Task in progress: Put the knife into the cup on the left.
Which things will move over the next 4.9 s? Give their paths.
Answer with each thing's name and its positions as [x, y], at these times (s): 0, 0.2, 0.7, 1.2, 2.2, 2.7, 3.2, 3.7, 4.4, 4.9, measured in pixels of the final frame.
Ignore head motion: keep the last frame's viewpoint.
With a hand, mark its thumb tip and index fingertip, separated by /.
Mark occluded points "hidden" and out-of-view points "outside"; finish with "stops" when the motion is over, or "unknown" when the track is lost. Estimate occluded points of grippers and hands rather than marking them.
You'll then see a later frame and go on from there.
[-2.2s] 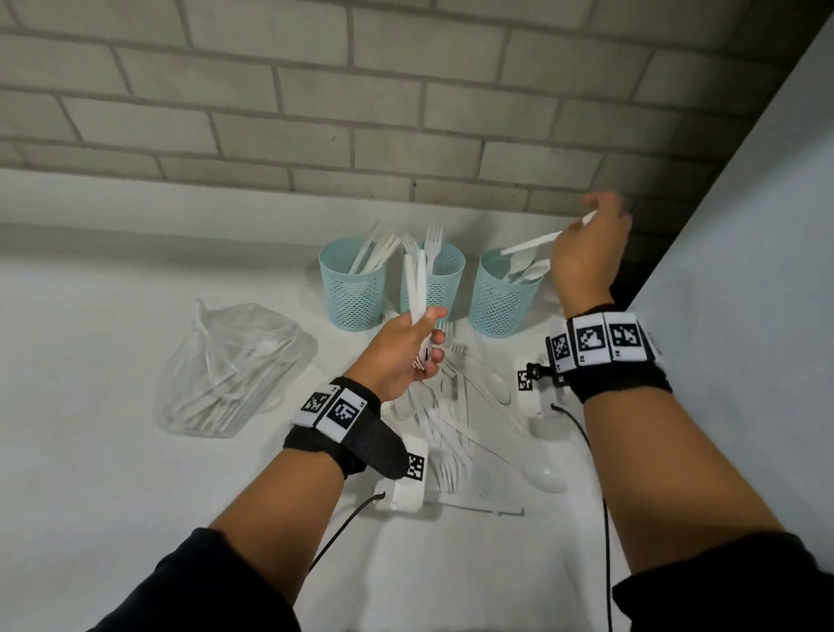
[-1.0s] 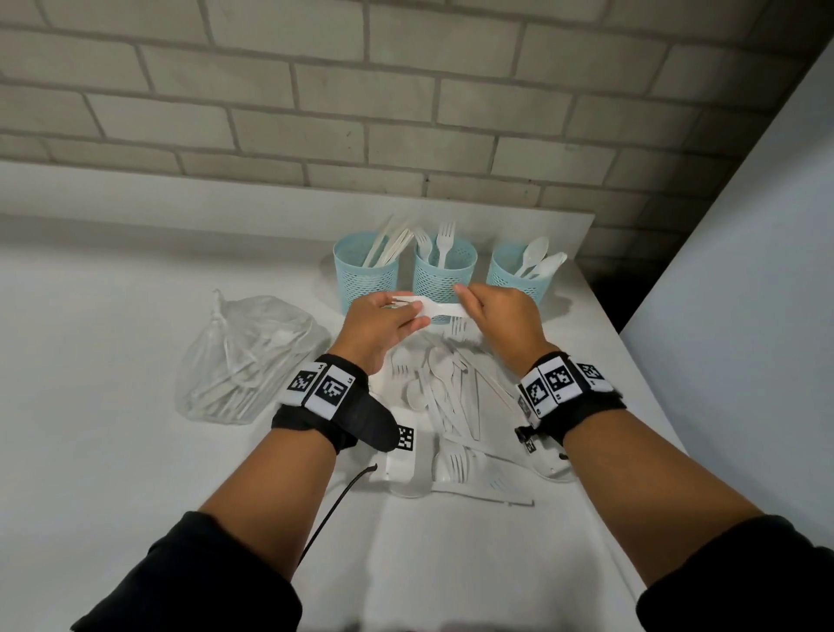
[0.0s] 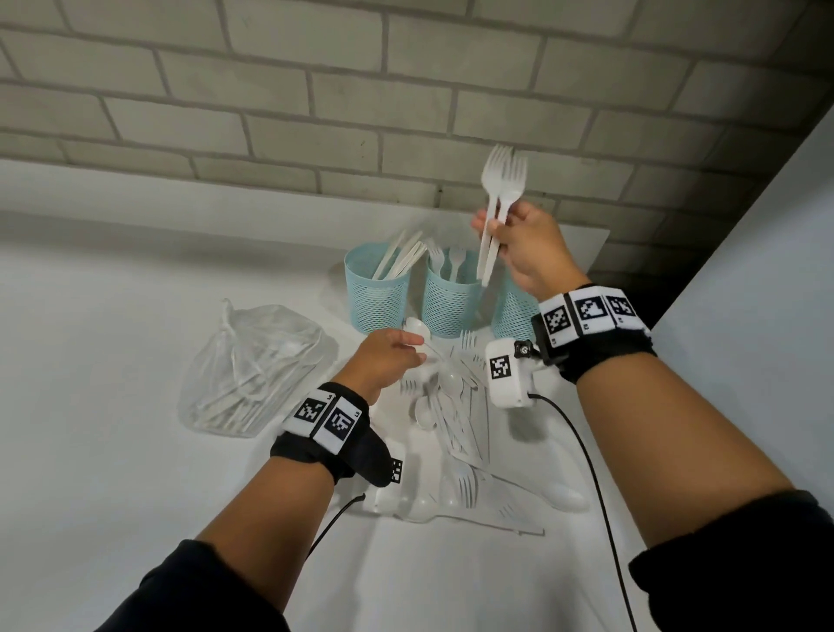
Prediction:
pair of white plastic forks: [496, 211] [484, 226] [450, 265] hidden hidden hidden hidden hidden hidden hidden
bunch of white plastic spoons: hidden hidden hidden hidden [454, 383] [466, 315] [468, 297] [475, 287] [538, 266] [534, 302]
left hand: [426, 355]/[423, 340] [423, 366]/[418, 352] [424, 363]/[415, 349] [435, 357]/[405, 338] [448, 360]/[444, 361] [457, 326]/[455, 314] [454, 299]/[462, 290] [441, 299]/[447, 295] [445, 320]/[452, 321] [455, 324]/[460, 322]
right hand: [489, 227]/[486, 204] [474, 231]/[473, 213] [462, 253]/[465, 230] [515, 371]/[536, 378] [442, 379]/[450, 377] [458, 330]/[452, 319] [450, 310]/[450, 301] [477, 293]/[458, 279] [569, 249]/[549, 254] [562, 254]/[537, 275]

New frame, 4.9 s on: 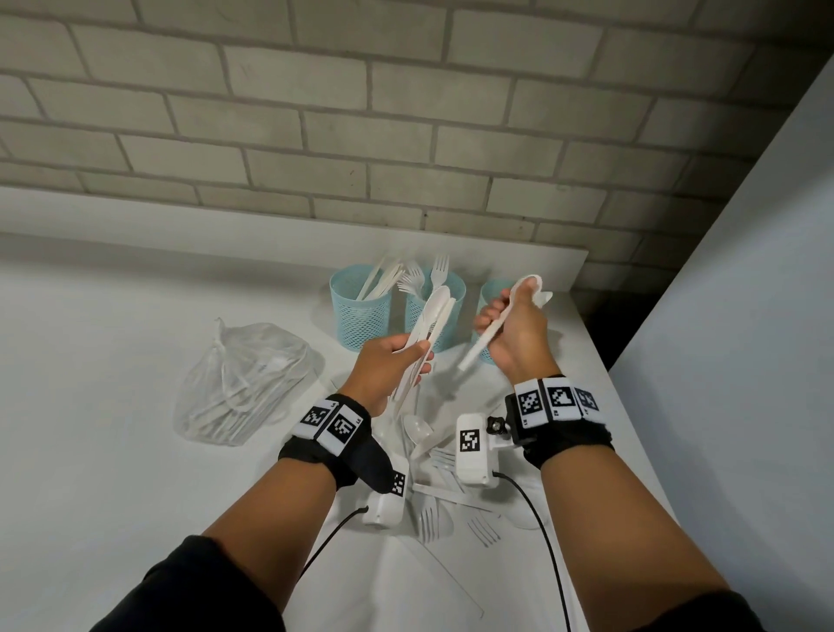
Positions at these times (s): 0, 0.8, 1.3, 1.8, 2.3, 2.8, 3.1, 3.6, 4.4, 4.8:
white plastic knife: [420, 352] [421, 357] [410, 340] [380, 304] [366, 291] [420, 343] [423, 347] [423, 342] [426, 355] [419, 356]
bunch of white plastic spoons: [500, 322] [503, 312] [504, 325] [541, 285] [478, 342] [487, 311] [495, 304] [561, 256] [532, 281] [517, 294]
white plastic fork: hidden hidden hidden [351, 282] [332, 277] [385, 300] [399, 309] [408, 304] [428, 328] [422, 331]
left hand: [426, 342]/[432, 340] [441, 347]/[445, 350] [414, 320]/[427, 319] [376, 294]/[381, 278] [357, 275]/[363, 267] [412, 311]/[417, 304] [420, 315]/[428, 309] [425, 311]/[441, 313] [433, 326]/[448, 337] [424, 323]/[447, 337]
right hand: [526, 278]/[502, 297] [500, 286]/[498, 283] [497, 289]/[498, 296] [546, 242]/[524, 265] [425, 332]/[433, 346] [485, 277]/[475, 288] [501, 260]/[486, 274] [562, 208]/[552, 227] [487, 231]/[480, 225] [420, 290]/[434, 296]

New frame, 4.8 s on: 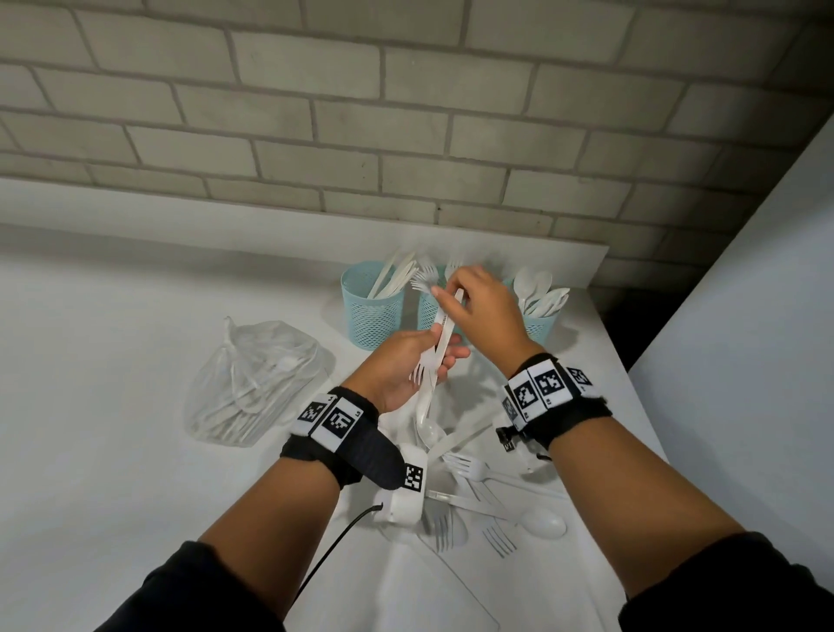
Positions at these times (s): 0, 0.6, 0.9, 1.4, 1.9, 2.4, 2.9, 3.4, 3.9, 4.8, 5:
white plastic knife: [434, 358] [413, 378] [408, 362] [410, 344] [393, 327] [398, 299] [392, 256] [389, 283] hidden hidden hidden
white plastic fork: [437, 332] [430, 355] [426, 322] [484, 252] hidden hidden hidden hidden hidden hidden hidden
left hand: [439, 324]/[462, 339] [444, 339]/[450, 353] [415, 301]/[434, 335] [408, 332]/[418, 320] [388, 314]/[367, 290] [367, 314]/[364, 304] [367, 413]/[337, 388] [382, 417]/[353, 389] [374, 405]/[352, 379] [407, 511]/[394, 523] [429, 506]/[425, 529]
right hand: [434, 289]/[449, 296] [431, 341]/[428, 340] [437, 308]/[433, 310] [474, 263]/[478, 242] [441, 265]/[438, 250] [422, 291]/[429, 267] [410, 225]/[406, 232] [393, 304]/[393, 310] [441, 394]/[443, 393] [496, 469]/[485, 423] [496, 495]/[504, 430]

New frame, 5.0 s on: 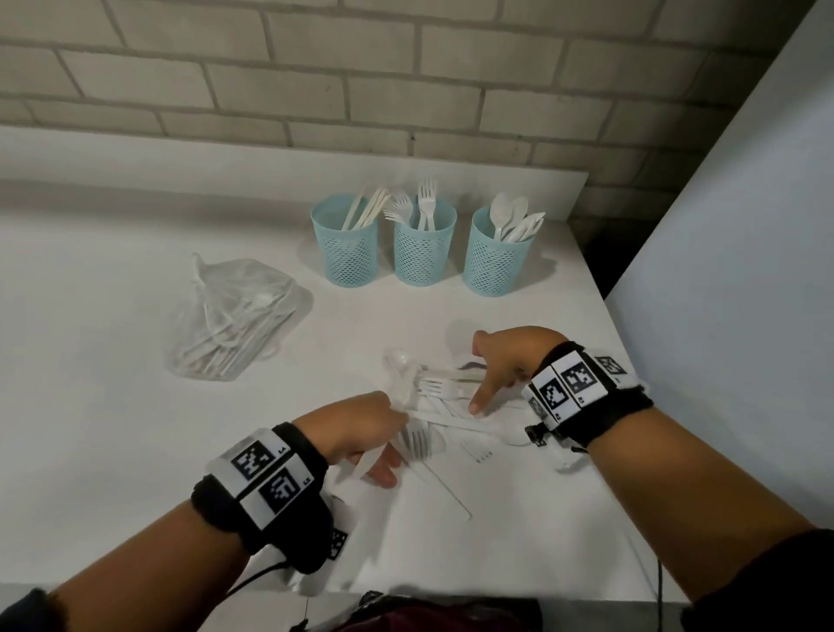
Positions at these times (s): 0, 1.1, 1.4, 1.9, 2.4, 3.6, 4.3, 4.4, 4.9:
pair of white plastic knives: hidden [414, 259] [415, 265] [437, 275] [444, 271] [453, 242] [432, 139] [425, 125] [346, 161]
bunch of white plastic forks: [443, 407] [428, 279] [423, 264] [421, 274] [419, 277] [404, 325] [344, 256] [333, 250] [303, 246]
white plastic spoon: hidden hidden hidden hidden hidden hidden [325, 264] [313, 257] [282, 250]
left hand: [407, 421]/[403, 441] [421, 283]/[430, 262] [431, 271]/[443, 256] [429, 277]/[440, 268] [436, 286]/[440, 266] [419, 337]/[431, 329] [349, 272]/[356, 259] [342, 263]/[347, 253] [315, 253]/[313, 239]
right hand: [471, 410]/[481, 354] [421, 263]/[420, 274] [414, 249]/[411, 259] [424, 261]/[409, 255] [433, 259]/[416, 255] [441, 260]/[440, 258] [424, 163]/[413, 139] [404, 162]/[400, 131] [335, 170]/[329, 162]

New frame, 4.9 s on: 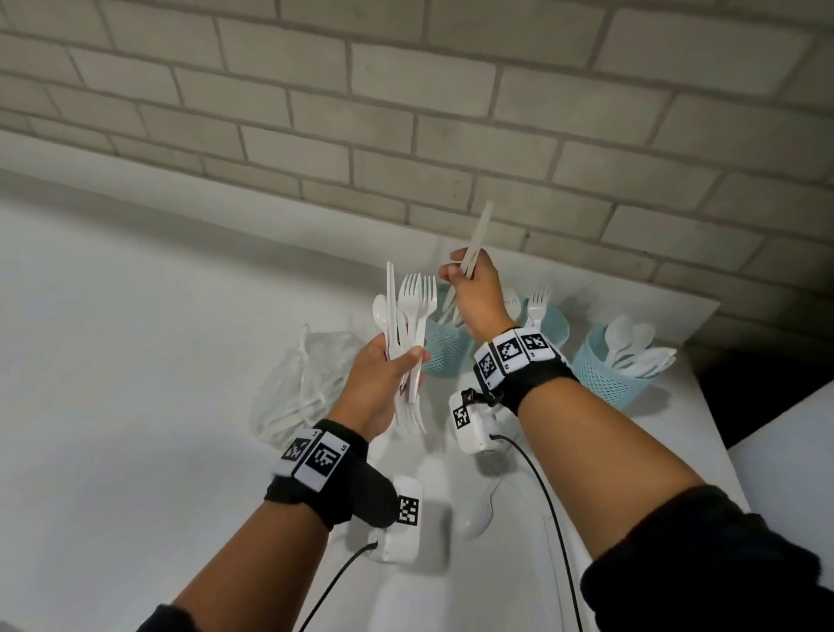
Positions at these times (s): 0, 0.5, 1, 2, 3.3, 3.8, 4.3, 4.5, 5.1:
pair of white plastic knives: [468, 261] [462, 313] hidden hidden hidden hidden hidden hidden hidden
bunch of white plastic forks: [410, 341] [425, 339] [478, 356] [561, 338] [580, 377] [561, 415] [537, 423] [540, 424] [564, 387]
white plastic spoon: [388, 339] [401, 334] [446, 352] [471, 377] [420, 360] [451, 366] [431, 359] [427, 358] [466, 407]
left hand: [419, 349]/[420, 334] [437, 346]/[438, 329] [479, 356]/[490, 348] [495, 372]/[509, 378] [451, 339]/[459, 353] [464, 338]/[488, 361] [454, 344]/[470, 332] [445, 339]/[468, 334] [494, 396]/[514, 401]
right hand: [454, 266]/[450, 257] [462, 254]/[474, 237] [499, 302]/[494, 308] [561, 301]/[541, 310] [533, 377]/[530, 382] [515, 394]/[501, 420] [488, 413]/[497, 415] [497, 418]/[503, 429] [553, 354]/[539, 358]

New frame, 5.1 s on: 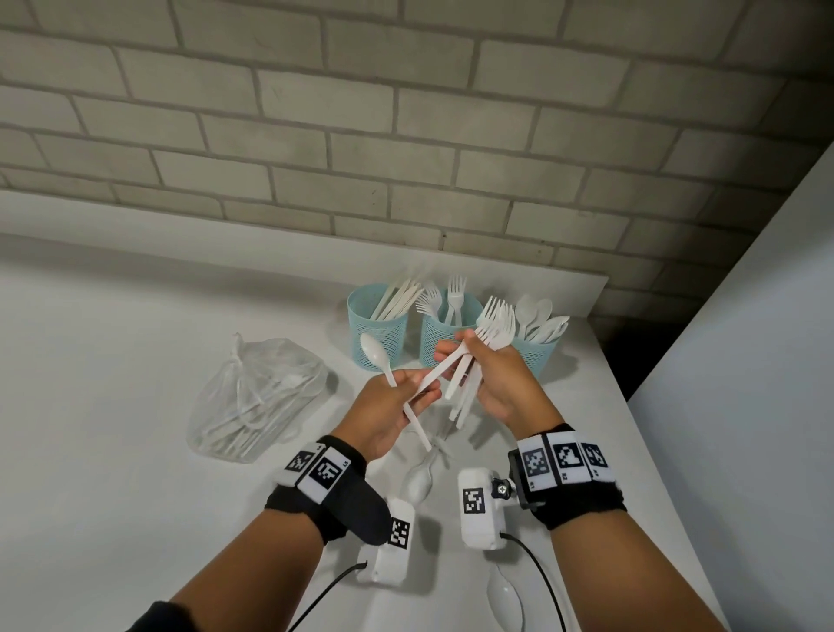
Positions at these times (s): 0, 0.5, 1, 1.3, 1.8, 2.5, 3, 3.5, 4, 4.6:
bunch of white plastic forks: [476, 356] [512, 257] [473, 278] [444, 305] stops
white plastic spoon: [396, 388] [400, 374] [409, 372] [419, 371] [445, 358] [528, 324] hidden hidden hidden hidden
white plastic spoon: [499, 571] [499, 571] [499, 571] [499, 571] [499, 571] [499, 571] [499, 571] [485, 514] [465, 382] [445, 349]
few white plastic spoons: [425, 466] [425, 466] [425, 466] [425, 466] [425, 466] [425, 466] [439, 449] [439, 454] [441, 434] [447, 424]
left hand: [420, 374]/[437, 376] [415, 338]/[428, 356] [413, 353]/[429, 357] [423, 355]/[433, 357] [447, 346]/[456, 350] [451, 388]/[443, 380] [437, 492]/[421, 416] [420, 470]/[414, 444] [419, 436]/[417, 426] [442, 413]/[443, 401]
right hand: [466, 331]/[453, 335] [494, 230]/[489, 246] [446, 267]/[460, 264] [460, 278]/[458, 264] [440, 321]/[438, 318] [538, 304]/[537, 292] [468, 516]/[489, 499] [482, 462]/[484, 467] [505, 375]/[507, 376] [477, 387]/[465, 398]

